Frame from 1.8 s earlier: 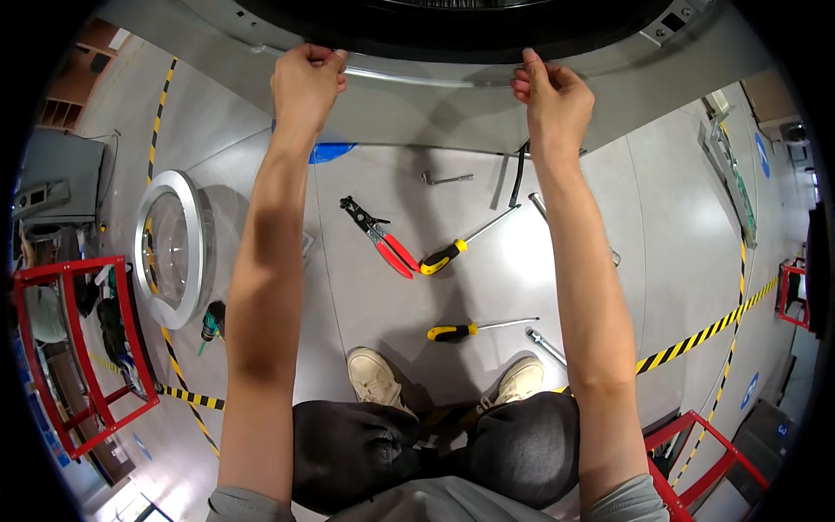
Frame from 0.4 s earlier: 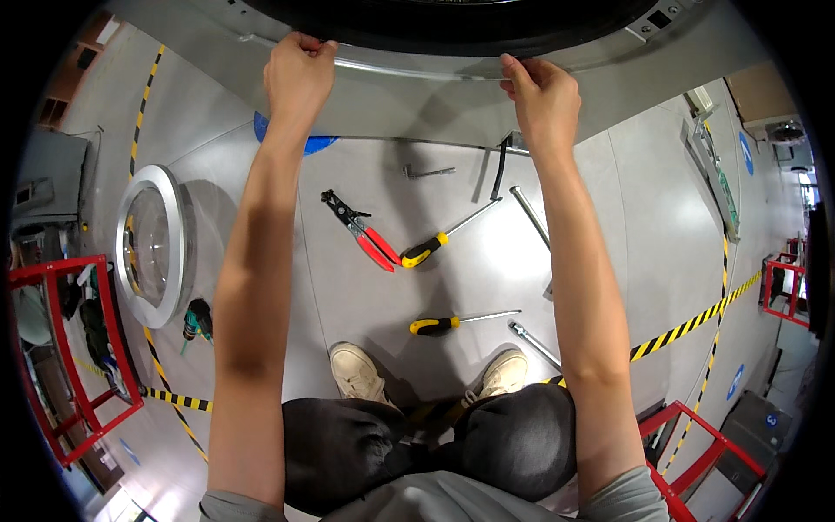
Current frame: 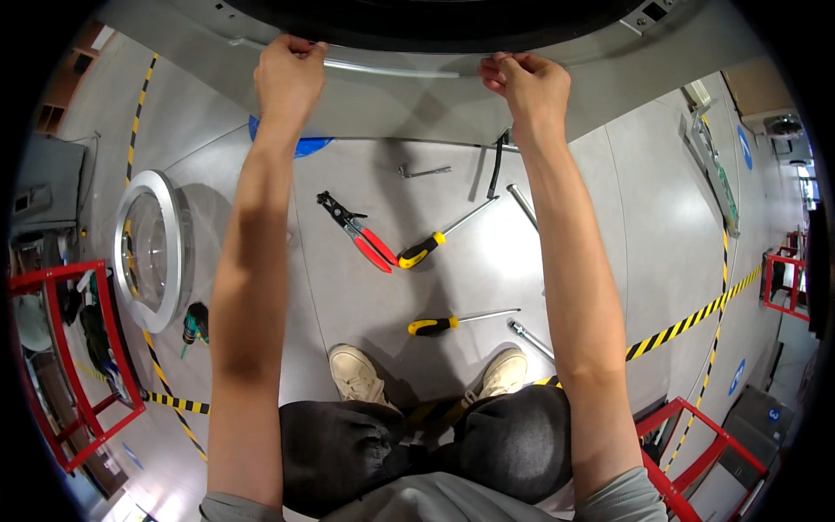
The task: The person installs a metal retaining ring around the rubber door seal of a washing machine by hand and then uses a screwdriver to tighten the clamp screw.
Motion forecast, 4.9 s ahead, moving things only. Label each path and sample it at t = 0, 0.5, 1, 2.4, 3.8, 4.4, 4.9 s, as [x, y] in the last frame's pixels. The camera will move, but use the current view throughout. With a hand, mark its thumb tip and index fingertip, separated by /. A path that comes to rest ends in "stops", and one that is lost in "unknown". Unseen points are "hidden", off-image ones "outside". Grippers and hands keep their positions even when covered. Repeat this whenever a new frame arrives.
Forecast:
thin metal wire retaining ring: [410, 52] [411, 53] [406, 54] [391, 52] [380, 53] [379, 52] [388, 57]
right hand: [501, 56]/[493, 61] [502, 60]/[495, 65] [490, 58]/[479, 63] [470, 58]/[459, 60] [422, 58]/[414, 64] [424, 57]/[412, 75] [452, 60]/[451, 73]

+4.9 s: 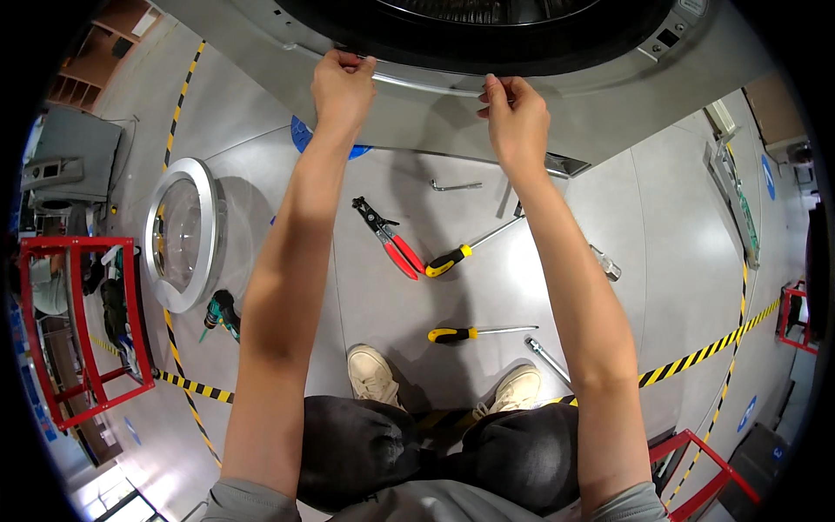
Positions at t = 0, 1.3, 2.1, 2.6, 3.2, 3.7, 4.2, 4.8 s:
thin metal wire retaining ring: [431, 72] [375, 54] [372, 51] [384, 64] [379, 57] [378, 56] [385, 59] [432, 69]
right hand: [488, 79]/[488, 91] [378, 51]/[394, 35] [378, 50]/[390, 36] [402, 79]/[401, 60] [396, 88]/[389, 63] [410, 93]/[381, 62] [400, 102]/[394, 61] [516, 106]/[507, 74]

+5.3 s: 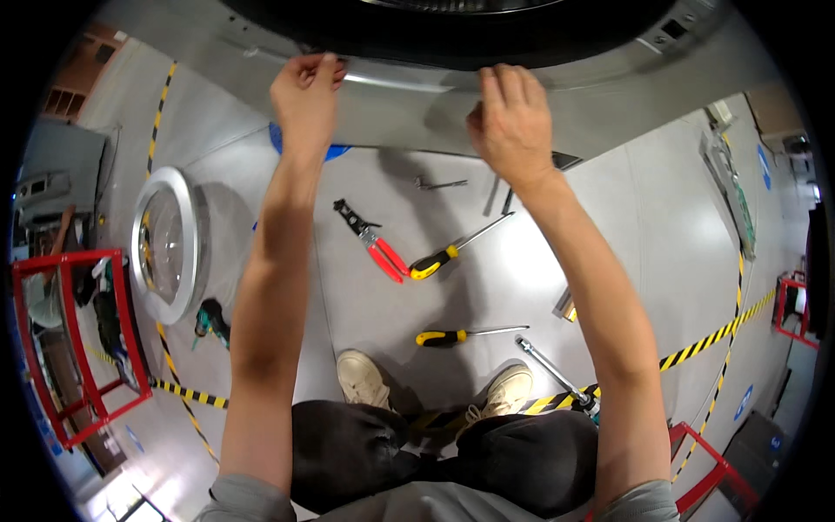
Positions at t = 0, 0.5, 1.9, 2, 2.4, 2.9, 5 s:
yellow and black screwdriver: [465, 335] [465, 335] [465, 335] [465, 335] [465, 335] [465, 335] [462, 314]
right hand: [486, 106]/[485, 72] [514, 111]/[513, 88] [515, 74]/[503, 79] [513, 73]/[500, 80] [509, 71]/[489, 76] [502, 108]/[498, 119] [513, 327]/[515, 322]

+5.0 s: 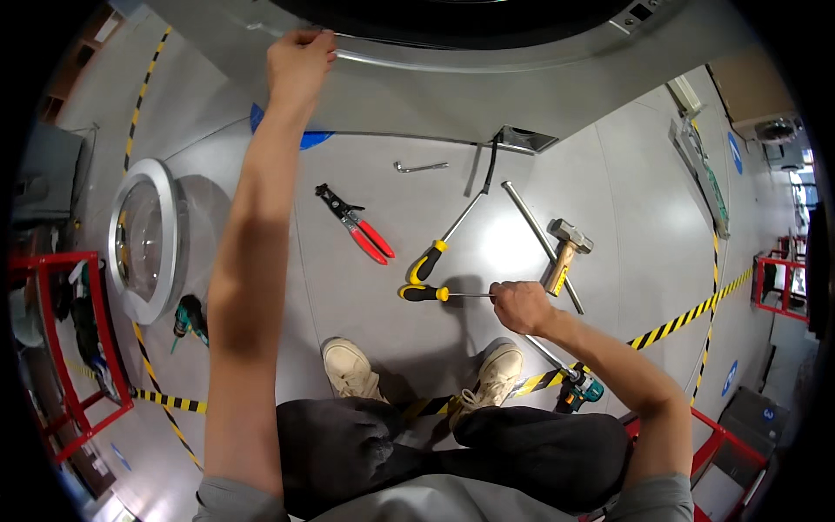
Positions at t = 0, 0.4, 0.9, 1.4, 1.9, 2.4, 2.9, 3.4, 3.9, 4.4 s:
thin metal wire retaining ring: [417, 47] [416, 49] [406, 52] [409, 51] [403, 48] [398, 49] [393, 49] [394, 51] [400, 50] [407, 51]
yellow and black screwdriver: [447, 295] [541, 220] [624, 163] [608, 166] [602, 165] [583, 163] [560, 161] [536, 168] [565, 117] [575, 73]
left hand: [332, 31]/[328, 38] [327, 35]/[325, 40] [314, 34]/[310, 41] [307, 36]/[304, 42] [307, 34]/[303, 42] [307, 34]/[304, 43] [309, 35]/[304, 40] [311, 34]/[307, 40] [317, 34]/[314, 40] [326, 36]/[323, 40]
right hand: [500, 305]/[501, 300] [505, 307]/[500, 317] [566, 80]/[552, 65] [567, 83]/[552, 61] [566, 82]/[550, 62] [548, 81]/[532, 62] [524, 75]/[510, 60] [505, 77]/[494, 63] [506, 61]/[493, 57] [504, 49]/[496, 54]

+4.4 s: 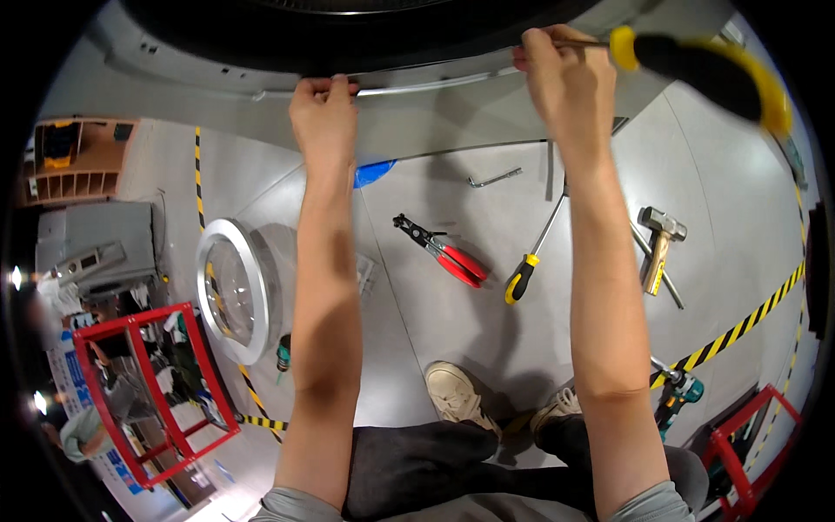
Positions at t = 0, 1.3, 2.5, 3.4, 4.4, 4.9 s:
thin metal wire retaining ring: [431, 64] [427, 62] [427, 62] [421, 60] [415, 63] [413, 64]
yellow and black screwdriver: [620, 47] [619, 129] [602, 149] [531, 152] [510, 155] [526, 167]
right hand: [530, 36]/[524, 42] [547, 48]/[530, 44] [538, 54]/[521, 50] [530, 65]/[512, 55] [515, 65]/[499, 60] [507, 62]/[492, 58]

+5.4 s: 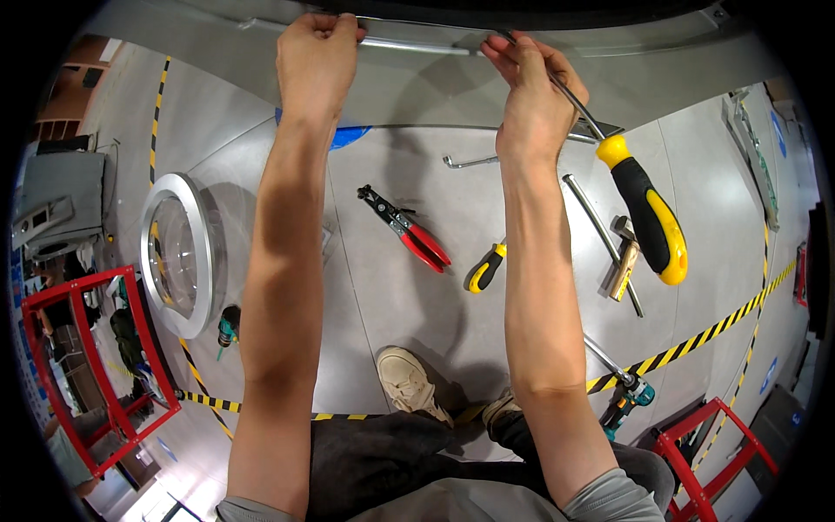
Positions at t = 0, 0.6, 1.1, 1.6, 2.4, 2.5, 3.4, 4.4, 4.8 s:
thin metal wire retaining ring: [431, 25] [441, 26] [441, 28] [443, 26] [422, 24] [421, 24] [434, 24] [428, 24] [371, 19]
yellow and black screwdriver: [609, 146] [582, 206] [574, 278] [550, 284] stops
left hand: [347, 18]/[344, 25] [354, 18]/[354, 28] [354, 18]/[353, 29] [349, 20]/[349, 33] [353, 18]/[351, 29] [353, 17]/[351, 28] [362, 15]/[353, 29] [361, 16]/[355, 28] [356, 18]/[362, 24]
right hand: [526, 37]/[507, 36] [517, 141]/[497, 143] [530, 244]/[521, 251] [541, 178]/[529, 195] [488, 31]/[477, 35] [487, 32]/[477, 34] [501, 29]/[507, 26] [499, 18]/outside [387, 29]/[368, 11]

